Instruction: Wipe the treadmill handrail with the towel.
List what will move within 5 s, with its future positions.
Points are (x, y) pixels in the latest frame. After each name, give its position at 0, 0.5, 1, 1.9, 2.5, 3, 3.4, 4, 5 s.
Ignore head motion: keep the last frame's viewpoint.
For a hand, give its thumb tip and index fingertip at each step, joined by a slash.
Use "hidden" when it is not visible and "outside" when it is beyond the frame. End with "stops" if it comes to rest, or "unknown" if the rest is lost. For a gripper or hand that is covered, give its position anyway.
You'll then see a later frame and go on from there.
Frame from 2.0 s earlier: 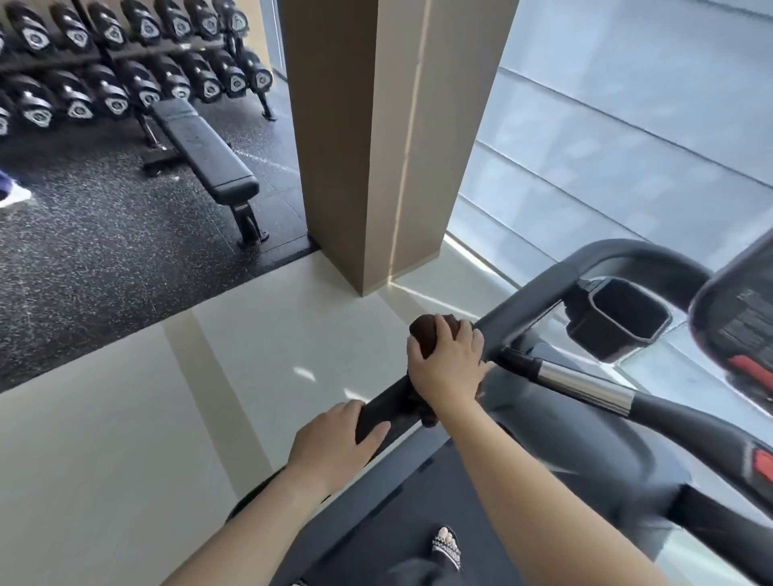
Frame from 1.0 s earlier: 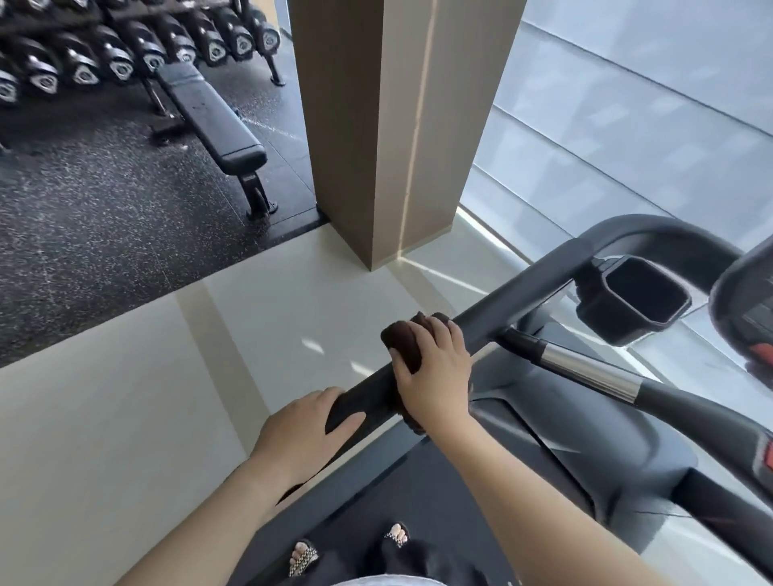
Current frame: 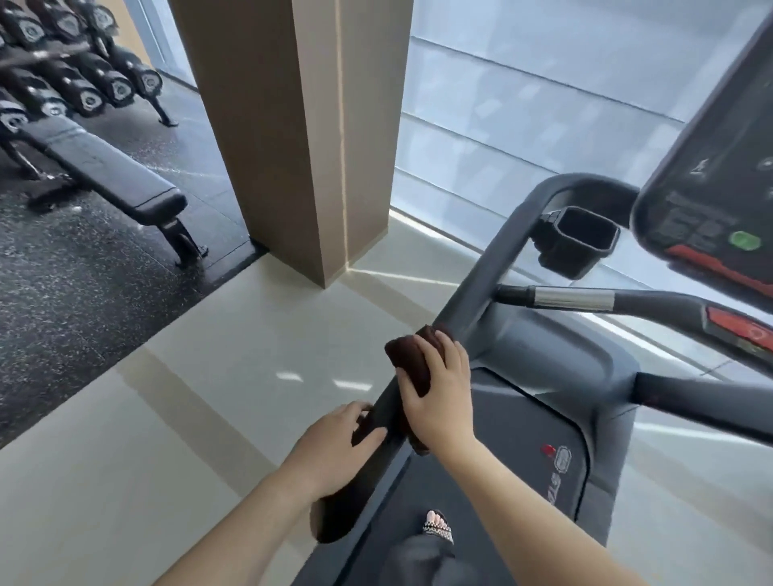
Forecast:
dark brown towel: (414, 372) (408, 374) (436, 321) (371, 424) (358, 445) (385, 426) (324, 465) (334, 487) (393, 376)
left hand: (386, 423)/(377, 401) (362, 446)/(366, 416) (360, 389)/(366, 370) (420, 345)/(441, 338) (428, 362)/(441, 379) (450, 337)/(461, 358) (431, 415)/(431, 429) (414, 384)/(436, 386) (424, 304)/(442, 309)
right hand: (401, 368)/(415, 335) (393, 365)/(416, 335) (426, 316)/(447, 291) (359, 403)/(402, 381) (352, 423)/(402, 412) (379, 375)/(415, 372) (328, 447)/(370, 468) (346, 455)/(390, 449) (389, 359)/(429, 343)

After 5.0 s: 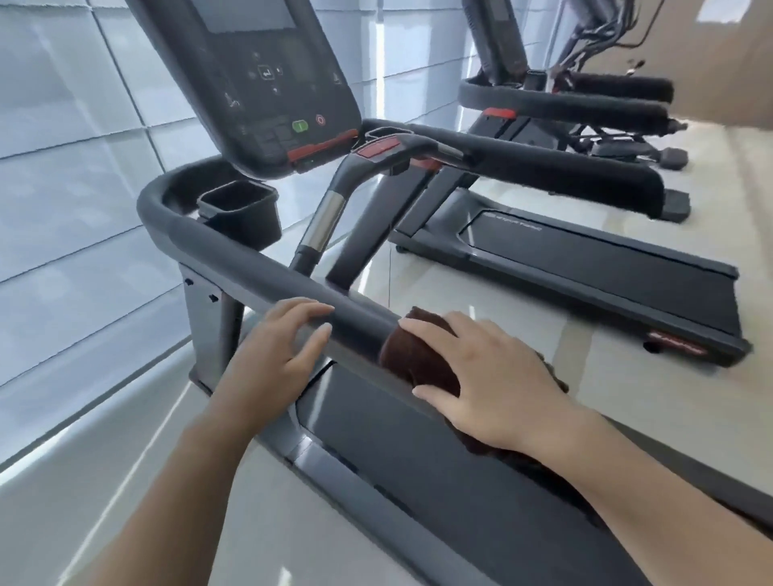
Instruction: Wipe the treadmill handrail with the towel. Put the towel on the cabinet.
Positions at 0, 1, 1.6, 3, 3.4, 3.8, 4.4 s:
dark brown towel: (441, 372) hidden hidden hidden outside outside outside

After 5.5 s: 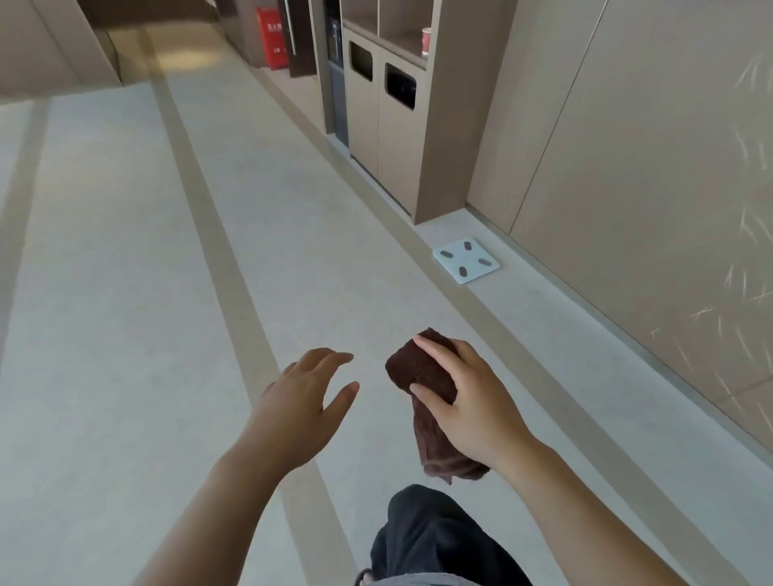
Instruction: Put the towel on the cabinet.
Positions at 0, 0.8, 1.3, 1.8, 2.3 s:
dark brown towel: (431, 402) (327, 110) (347, 51) (382, 19) (404, 14)
left hand: (356, 382)/(355, 351) (304, 103)/(303, 100) (332, 45)/(335, 44) (373, 12)/(376, 10) (393, 2)/(398, 1)
right hand: (414, 384)/(414, 333) (319, 104)/(318, 86) (344, 46)/(348, 33) (381, 12)/(387, 4) (403, 9)/(412, 2)

